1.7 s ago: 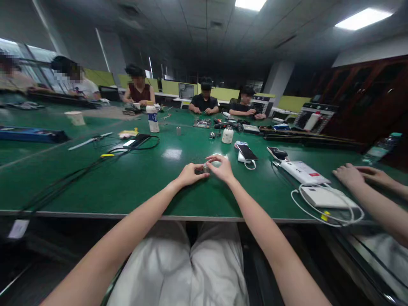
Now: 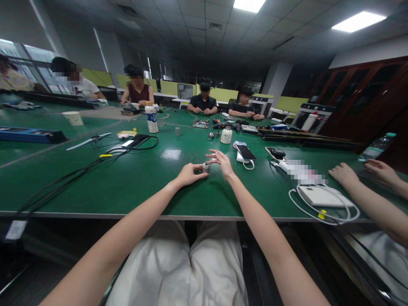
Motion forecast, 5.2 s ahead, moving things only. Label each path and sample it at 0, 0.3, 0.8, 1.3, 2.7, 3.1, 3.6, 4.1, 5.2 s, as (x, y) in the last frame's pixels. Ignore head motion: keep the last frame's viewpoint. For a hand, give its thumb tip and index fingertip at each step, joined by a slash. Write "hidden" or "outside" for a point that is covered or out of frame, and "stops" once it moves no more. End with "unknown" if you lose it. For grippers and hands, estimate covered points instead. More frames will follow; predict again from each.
right hand: (214, 150)/(208, 151) (211, 152)/(204, 151) (210, 153)/(203, 153) (208, 157)/(202, 154) (213, 153)/(206, 153) (215, 152)/(207, 151) (203, 162)/(204, 153) (212, 160)/(214, 152) (205, 163)/(204, 155)

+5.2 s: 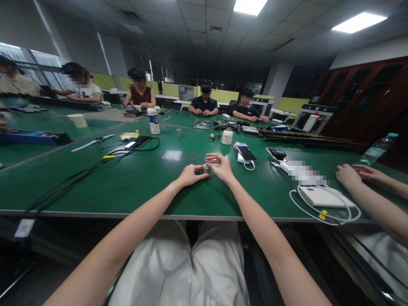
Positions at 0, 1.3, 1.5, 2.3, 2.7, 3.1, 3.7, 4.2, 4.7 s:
right hand: (207, 164)/(205, 156) (217, 167)/(217, 159) (216, 169)/(217, 160) (207, 164)/(205, 156) (211, 162)/(207, 154) (209, 161)/(208, 153) (213, 159)/(214, 151) (212, 161)/(214, 153) (206, 163)/(206, 156)

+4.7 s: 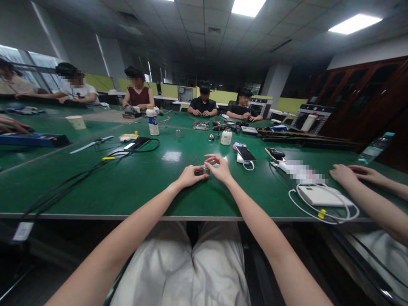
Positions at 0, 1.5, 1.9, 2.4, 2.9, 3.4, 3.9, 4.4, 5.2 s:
left hand: (209, 176)/(208, 173) (208, 176)/(208, 171) (209, 176)/(208, 173) (209, 176)/(207, 174) (209, 176)/(208, 171) (209, 176)/(208, 173) (212, 175)/(207, 164) stops
right hand: (206, 163)/(205, 156) (214, 168)/(212, 161) (205, 163)/(206, 160) (205, 162)/(203, 159) (215, 153)/(211, 154) (206, 162)/(207, 156) (213, 171)/(212, 165) (211, 160)/(210, 157) (216, 157)/(213, 153)

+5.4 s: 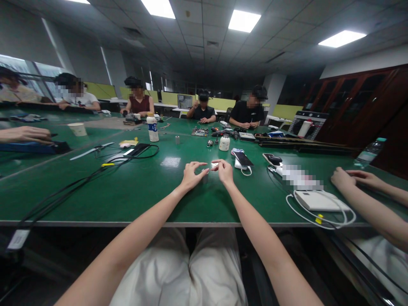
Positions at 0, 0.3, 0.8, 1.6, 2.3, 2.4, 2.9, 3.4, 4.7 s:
left hand: (208, 171)/(207, 166) (201, 163)/(202, 162) (197, 165)/(198, 164) (202, 167)/(208, 165) (194, 168)/(199, 174) (194, 168)/(198, 175) (197, 164)/(201, 168) (209, 178)/(207, 171) (205, 168)/(204, 168)
right hand: (219, 163)/(212, 163) (221, 164)/(216, 171) (220, 165)/(216, 172) (217, 165)/(212, 171) (212, 165)/(212, 166) (214, 171)/(215, 171) (214, 176)/(216, 175) (205, 168)/(203, 168) (230, 156)/(226, 162)

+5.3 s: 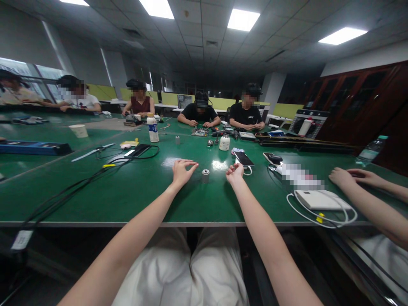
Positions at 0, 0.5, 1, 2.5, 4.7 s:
left hand: (198, 166)/(197, 166) (207, 171)/(208, 169) (209, 174)/(208, 168) (210, 179)/(208, 173) (198, 169)/(200, 162)

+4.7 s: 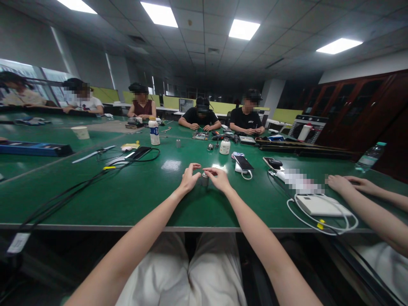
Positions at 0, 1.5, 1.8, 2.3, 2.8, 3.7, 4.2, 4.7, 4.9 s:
left hand: (199, 173)/(200, 166) (205, 172)/(206, 171) (205, 173)/(207, 172) (210, 181)/(207, 171) (209, 185)/(207, 178) stops
right hand: (205, 173)/(202, 171) (201, 185)/(207, 178) (203, 186)/(206, 177) (208, 172)/(206, 170) (215, 179)/(217, 177) (204, 174)/(201, 171) (205, 173)/(202, 172) (219, 161)/(211, 172) (222, 160)/(213, 175)

